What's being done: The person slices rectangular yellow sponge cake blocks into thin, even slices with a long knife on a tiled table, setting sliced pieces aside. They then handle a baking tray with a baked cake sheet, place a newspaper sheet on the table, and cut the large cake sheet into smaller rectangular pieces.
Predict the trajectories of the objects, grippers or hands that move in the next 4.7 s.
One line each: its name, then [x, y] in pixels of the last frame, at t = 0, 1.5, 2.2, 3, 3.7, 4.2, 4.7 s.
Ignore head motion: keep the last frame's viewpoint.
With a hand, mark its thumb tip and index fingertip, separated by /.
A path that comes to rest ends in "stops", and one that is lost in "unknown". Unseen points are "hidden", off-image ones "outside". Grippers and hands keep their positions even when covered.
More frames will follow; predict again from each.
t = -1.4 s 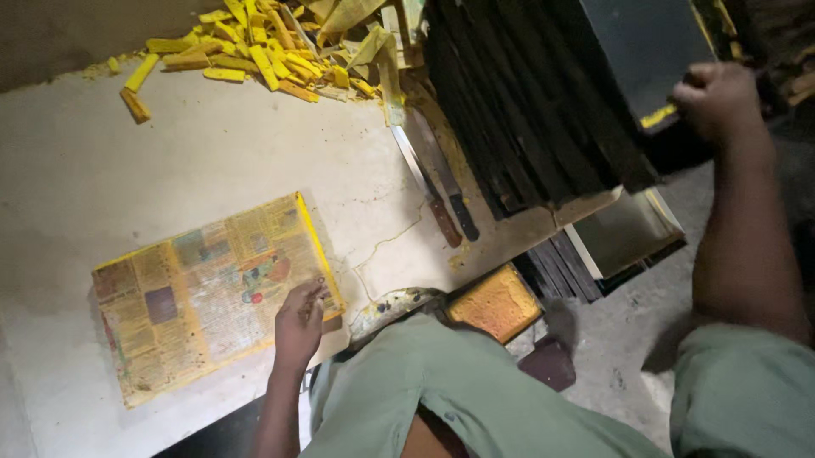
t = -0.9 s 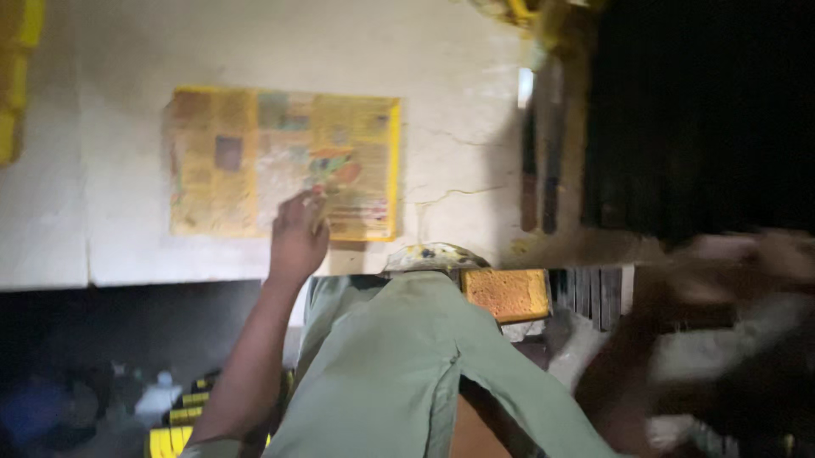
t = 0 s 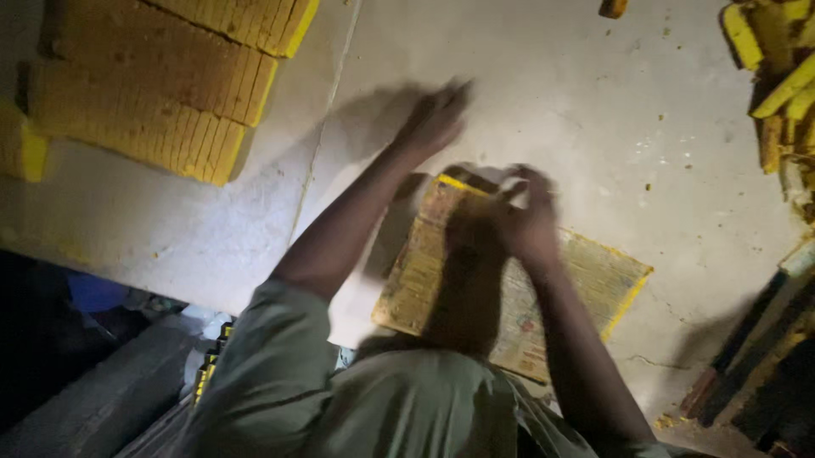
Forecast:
stained newspaper sheet: [509, 280] [522, 294] [515, 291] [565, 384] [627, 404] outside outside
left hand: [476, 93]/[472, 96] [448, 180]/[445, 170] [450, 203]/[448, 196] [541, 439]/[553, 439] [520, 425]/[526, 414] [572, 410]/[576, 396] [575, 357]/[574, 339]
right hand: [512, 192]/[521, 172] [623, 379]/[627, 366] [606, 383]/[615, 372] [561, 429]/[589, 405] outside outside [731, 244]/[724, 218]

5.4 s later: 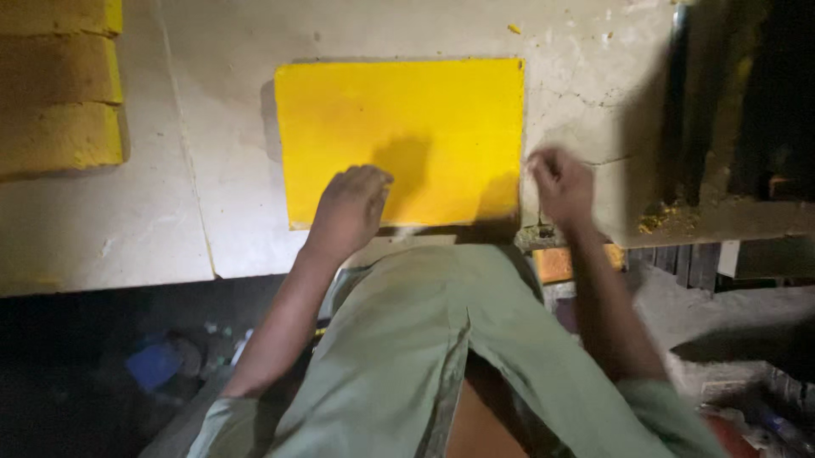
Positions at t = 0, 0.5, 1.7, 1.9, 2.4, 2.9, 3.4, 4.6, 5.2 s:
left hand: [383, 195]/[386, 185] [407, 253]/[411, 243] [448, 243]/[450, 234] [423, 255]/[427, 246] [407, 218]/[411, 208] [285, 239]/[280, 233] [327, 276]/[330, 262] [428, 231]/[421, 212] [279, 207]/[302, 182]
right hand: [535, 159]/[534, 158] [482, 240]/[484, 232] [499, 227]/[493, 223] [501, 253]/[500, 244] [537, 189]/[539, 177] [425, 261]/[431, 249] [328, 300]/[315, 253] [527, 223]/[523, 212] [519, 152]/[514, 175]

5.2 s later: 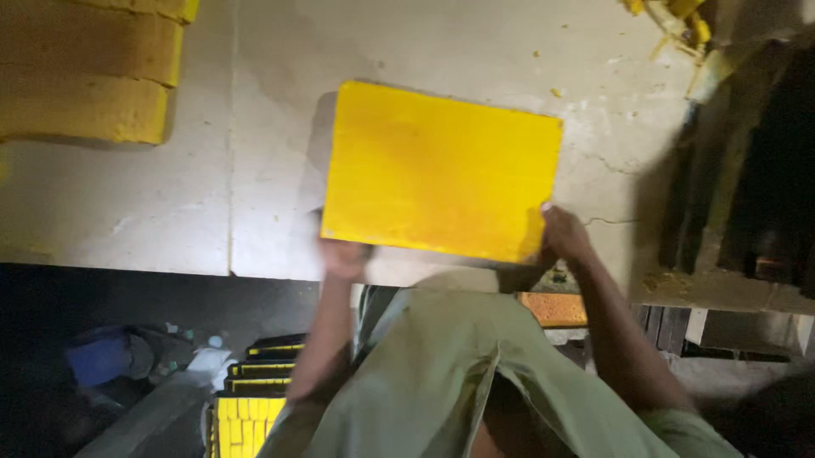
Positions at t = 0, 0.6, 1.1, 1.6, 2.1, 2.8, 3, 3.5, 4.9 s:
large yellow cake sheet: [442, 172] [470, 47] [457, 52] [457, 52] [457, 52] [445, 159] [435, 181] [444, 182] [444, 182]
long knife with brown handle: [679, 188] [679, 188] [679, 188] [679, 188] [679, 188] [679, 188] [679, 188] [690, 176] [459, 140]
left hand: [319, 216]/[350, 196] [387, 110]/[409, 91] [366, 156]/[327, 120] [551, 268]/[558, 234] [341, 96]/[316, 56] [413, 108]/[399, 72] [396, 166]/[382, 128] [419, 232]/[409, 193] [405, 256]/[418, 198]
right hand: [544, 202]/[534, 221] [544, 177]/[534, 171] [518, 294]/[520, 284] [487, 297]/[485, 261] [572, 107]/[611, 76] [500, 132]/[524, 99] [553, 176]/[576, 145] [667, 223]/[676, 215] [433, 203]/[451, 191]

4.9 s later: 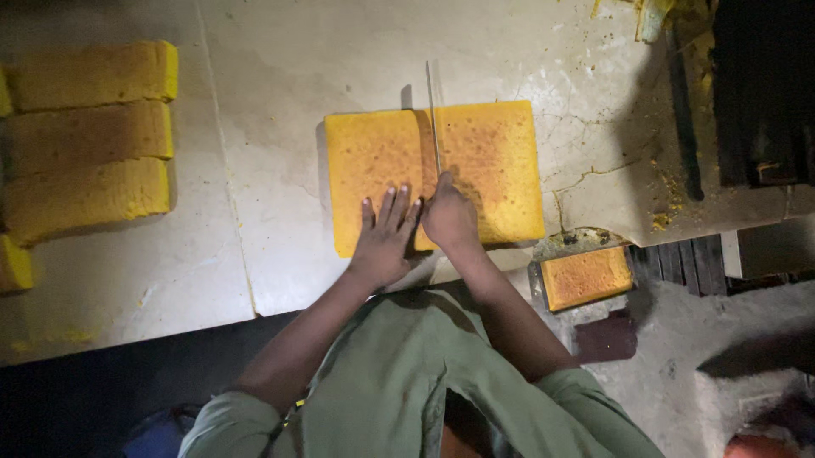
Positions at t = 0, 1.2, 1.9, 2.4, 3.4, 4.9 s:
long knife with brown handle: [437, 137] [448, 238] [392, 136] [386, 128] [404, 265] [484, 128]
left hand: [416, 257]/[413, 199] [426, 252]/[423, 198] [369, 264]/[358, 211] [375, 264]/[360, 214] [380, 256]/[360, 201] [472, 248]/[468, 192]
right hand: [429, 201]/[442, 186] [450, 290]/[460, 261] [398, 203]/[410, 182] [385, 193]/[396, 176] [407, 316]/[414, 283] [481, 192]/[499, 157]

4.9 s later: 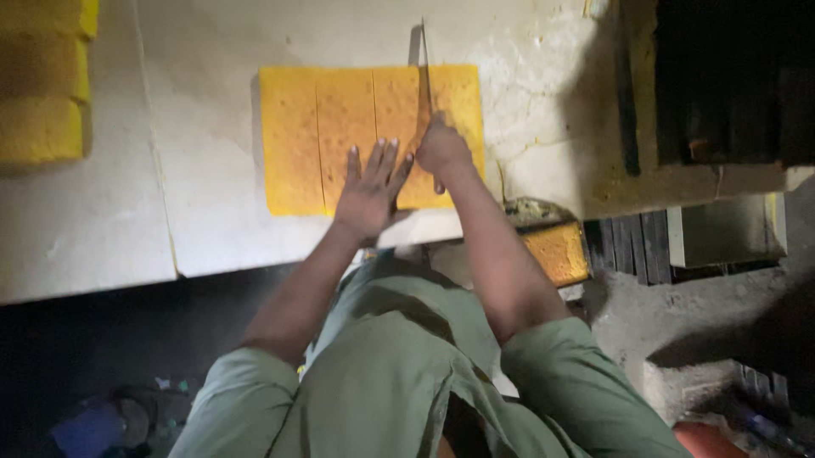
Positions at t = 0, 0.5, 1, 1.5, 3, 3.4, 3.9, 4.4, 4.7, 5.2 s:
large yellow cake sheet: [372, 137] [372, 137] [372, 137] [459, 112] [576, 117] stops
long knife with brown handle: [428, 89] [440, 213] [460, 177] [559, 241] hidden [535, 194] [486, 149] [445, 209] [425, 217] [423, 221]
rectangular yellow cake strip: hidden hidden hidden hidden hidden hidden [407, 154] [353, 204] [341, 216] [340, 218]
left hand: [413, 213]/[408, 153] [417, 213]/[412, 153] [372, 195]/[372, 153] [410, 154]/[388, 105] outside outside [368, 141]/[351, 95] [409, 209]/[399, 168] [412, 210]/[402, 174] [417, 207]/[406, 169]
right hand: [422, 155]/[442, 121] [450, 279]/[458, 243] [442, 246]/[457, 226] [504, 287]/[512, 289] outside [504, 218]/[512, 216] [464, 205]/[469, 196] [451, 269]/[461, 252] [436, 292]/[440, 280] [435, 305]/[444, 275]

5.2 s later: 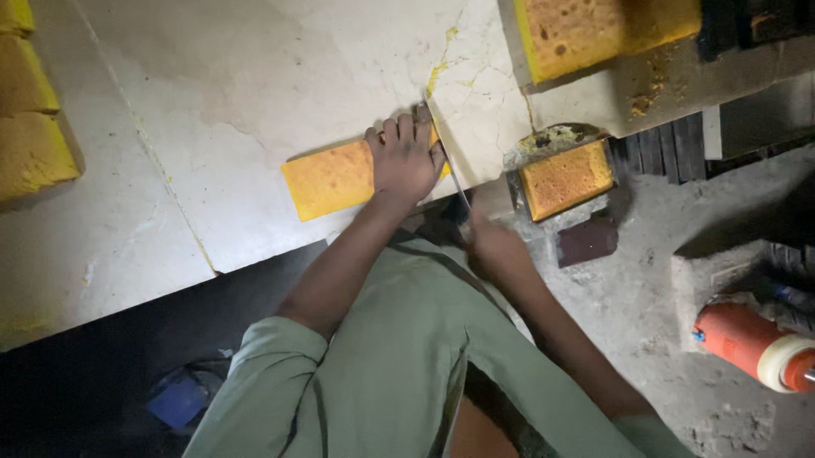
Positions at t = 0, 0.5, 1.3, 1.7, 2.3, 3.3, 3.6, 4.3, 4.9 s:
long knife with brown handle: [447, 159] [450, 135] [450, 136] [360, 41] [369, 77] [422, 149] [372, 196] [463, 67] [437, 136]
rectangular yellow cake strip: [360, 173] [362, 172] [348, 116] [339, 101] [338, 101] [299, 50] outside [328, 109] [361, 162]
left hand: [438, 146]/[420, 105] [437, 156]/[426, 119] [349, 43]/[316, 1] [362, 181]/[358, 126] [377, 168]/[353, 121] [347, 148]/[353, 116] [240, 43]/outside [374, 130]/[350, 58] [421, 135]/[403, 104]
right hand: [473, 243]/[477, 211] [463, 218]/[476, 196] [467, 215]/[481, 199] [387, 129]/[396, 98] [388, 152]/[396, 137] [440, 206]/[451, 194] [442, 197]/[441, 174] [466, 136]/[481, 117] [463, 209]/[467, 189]

